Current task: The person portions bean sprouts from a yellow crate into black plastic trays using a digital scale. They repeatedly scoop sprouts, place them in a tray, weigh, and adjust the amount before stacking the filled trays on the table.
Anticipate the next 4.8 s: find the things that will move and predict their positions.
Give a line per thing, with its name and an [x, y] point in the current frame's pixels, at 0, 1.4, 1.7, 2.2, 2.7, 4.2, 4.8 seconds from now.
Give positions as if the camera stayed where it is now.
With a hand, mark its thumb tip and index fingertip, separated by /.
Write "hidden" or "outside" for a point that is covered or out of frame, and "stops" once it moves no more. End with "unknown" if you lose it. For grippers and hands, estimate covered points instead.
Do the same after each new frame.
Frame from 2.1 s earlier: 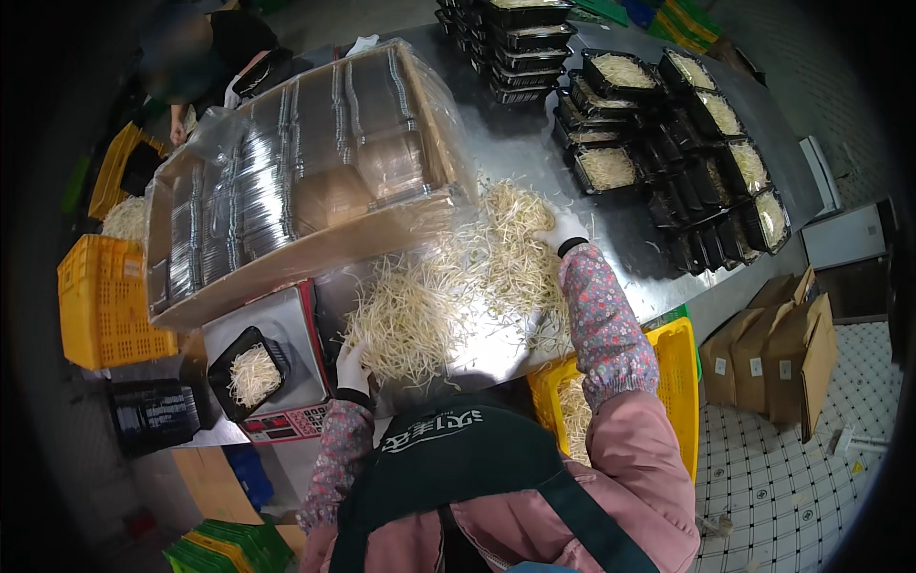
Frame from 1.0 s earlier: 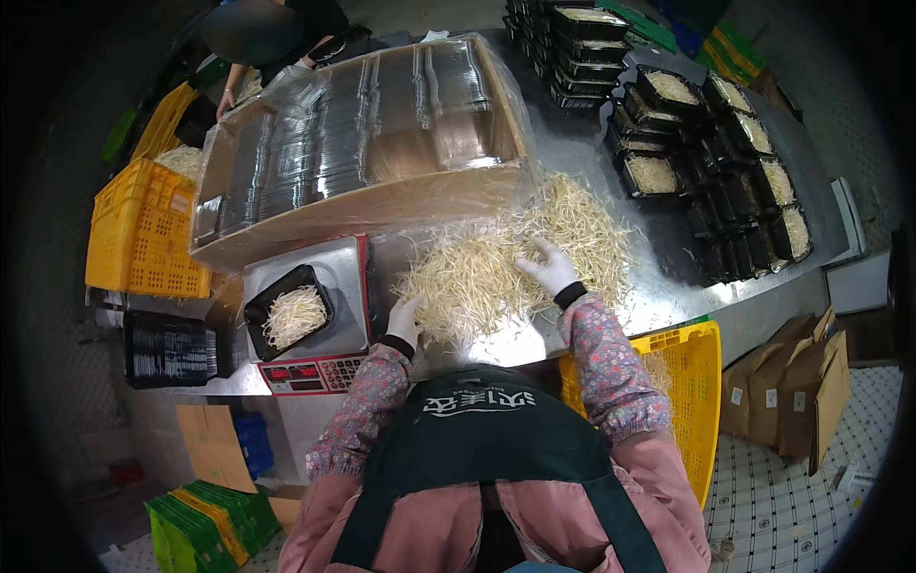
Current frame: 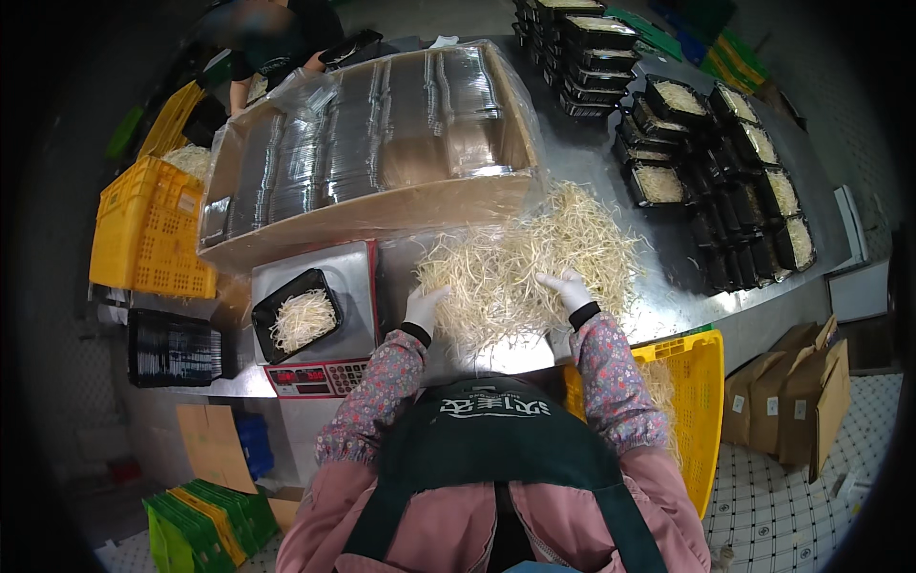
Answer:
bunch of bean sprouts: [484, 286] [462, 289] [473, 288] [479, 282] [579, 231] [486, 279] [458, 252]
left hand: [449, 289]/[448, 277] [413, 298]/[412, 294] [413, 298]/[414, 294] [430, 286]/[420, 280] [568, 249]/[562, 242] [462, 309]/[470, 246] [435, 254]/[427, 236]
right hand: [540, 276]/[542, 268] [493, 335]/[505, 288] [530, 293]/[536, 271] [508, 274]/[529, 252] [581, 249]/[594, 240] [512, 313]/[507, 250] [512, 303]/[511, 276]

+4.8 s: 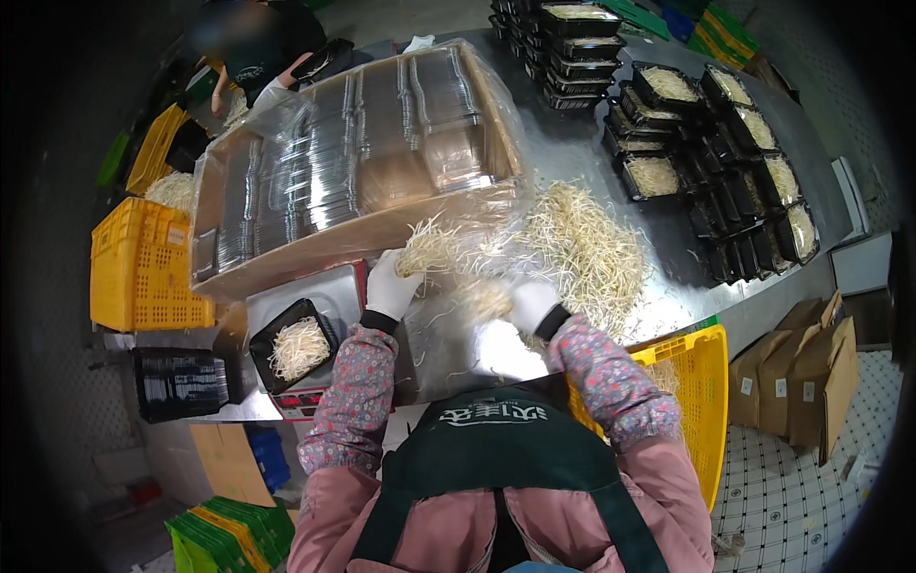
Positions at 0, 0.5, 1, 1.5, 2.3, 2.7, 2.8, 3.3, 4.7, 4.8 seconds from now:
bunch of bean sprouts: [447, 265] [485, 257] [474, 311] [483, 298] [472, 305] [456, 306] [456, 301] [515, 276] [314, 334] [316, 334]
left hand: [422, 271]/[413, 253] [441, 326]/[440, 302] [459, 378]/[453, 329] [472, 315]/[462, 283] [443, 342]/[419, 304] [456, 325]/[451, 312] [454, 325]/[447, 314] [431, 365]/[440, 355] [304, 336]/[300, 318] [302, 335]/[298, 317]
right hand: [506, 311]/[503, 284] [524, 260]/[525, 221] [507, 348]/[510, 281] [506, 310]/[503, 276] [502, 294]/[504, 255] [464, 345]/[466, 280] [473, 333]/[471, 278] [528, 278]/[505, 269] [324, 354]/[310, 314] [324, 353]/[310, 311]

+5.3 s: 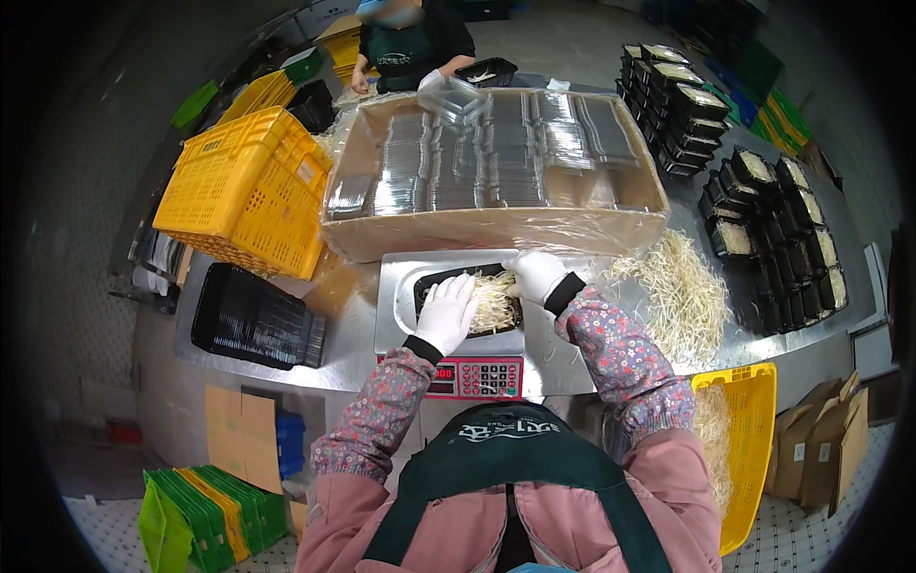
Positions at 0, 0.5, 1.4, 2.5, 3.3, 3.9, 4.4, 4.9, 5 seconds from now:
bunch of bean sprouts: [484, 302] [476, 300] [461, 302] [461, 303] [461, 303] [466, 304] [465, 305] [482, 304] [476, 302]
left hand: [475, 304]/[472, 279] [470, 311]/[442, 264] [472, 317]/[453, 283] [420, 327]/[385, 282] [446, 326]/[436, 292] [443, 329]/[448, 296] [429, 324]/[430, 293] [463, 304]/[463, 279] [457, 300]/[450, 271]
right hand: [511, 292]/[507, 268] [512, 250]/[513, 245] [454, 301]/[457, 276] [489, 310]/[484, 306] [478, 285]/[481, 284] [484, 292]/[488, 291] [489, 286]/[494, 283] [503, 281]/[506, 281] [514, 279]/[512, 282]

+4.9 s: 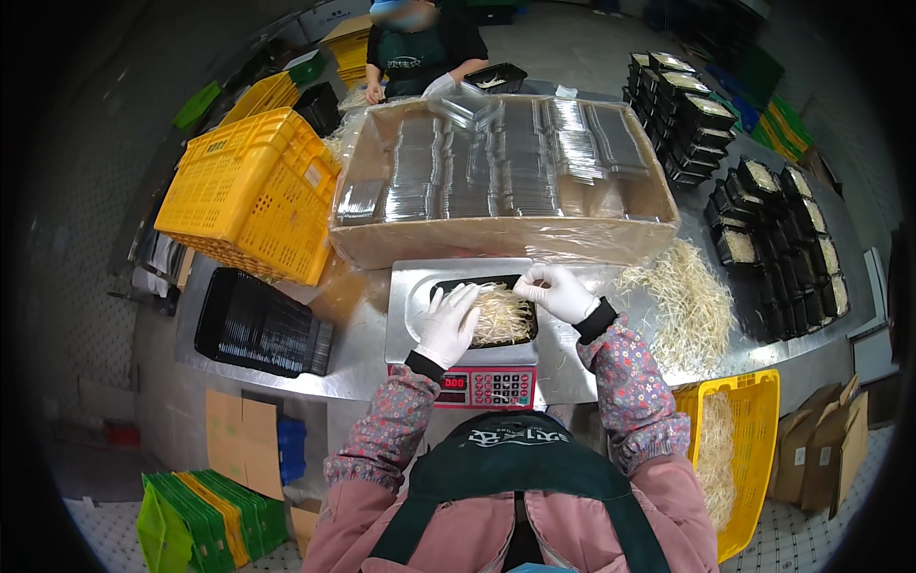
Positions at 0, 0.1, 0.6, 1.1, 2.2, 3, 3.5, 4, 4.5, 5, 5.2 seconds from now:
loose heap of bean sprouts: [690, 304] [690, 304] [690, 304] [690, 304] [682, 306] [680, 312] [653, 305] [628, 316] [639, 302] [639, 312] [634, 315]
left hand: [476, 314]/[476, 288] [470, 310]/[463, 280] [488, 318]/[494, 294] [484, 335]/[489, 277] [667, 287]/[684, 269] [621, 316]/[636, 301] [581, 328]/[594, 317] [571, 342]/[587, 319] [618, 303]/[615, 291] [574, 322]/[566, 304] [557, 330]/[543, 312]
right hand: [517, 291]/[520, 291] [529, 290]/[527, 292] [564, 302]/[559, 302] [738, 352]/[733, 351] [695, 319]/[710, 293] [704, 318]/[708, 304] [667, 317]/[670, 307] [649, 323]/[651, 310] [650, 301]/[644, 283] [672, 314]/[671, 306] [670, 318]/[669, 311]

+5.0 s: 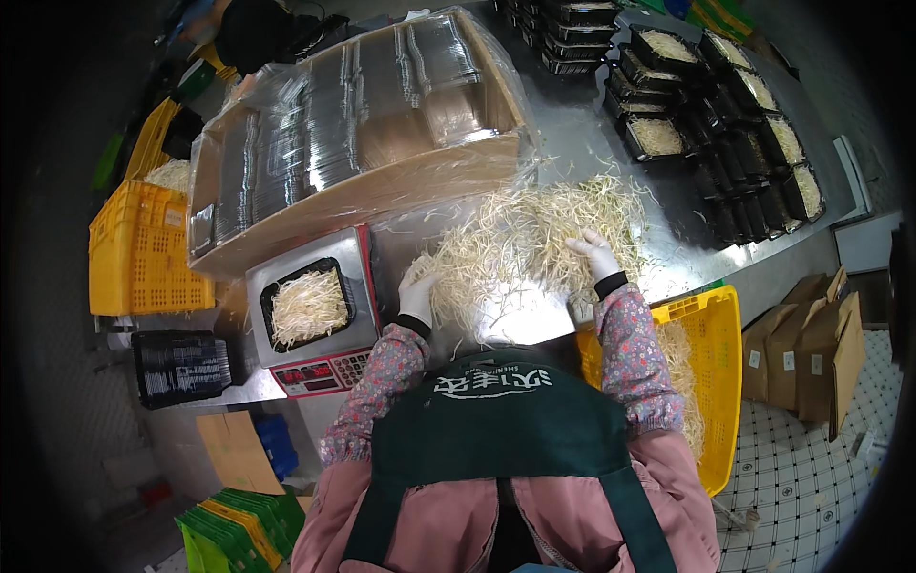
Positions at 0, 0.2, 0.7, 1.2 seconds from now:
loose heap of bean sprouts: [515, 246] [511, 251] [500, 258] [499, 253]
left hand: [438, 276]/[429, 256] [426, 287]/[411, 270] [418, 296]/[400, 281] [422, 297]/[402, 285]
right hand: [566, 238]/[568, 227] [564, 244]/[565, 234] [559, 234]/[560, 223] [468, 268]/[469, 256]

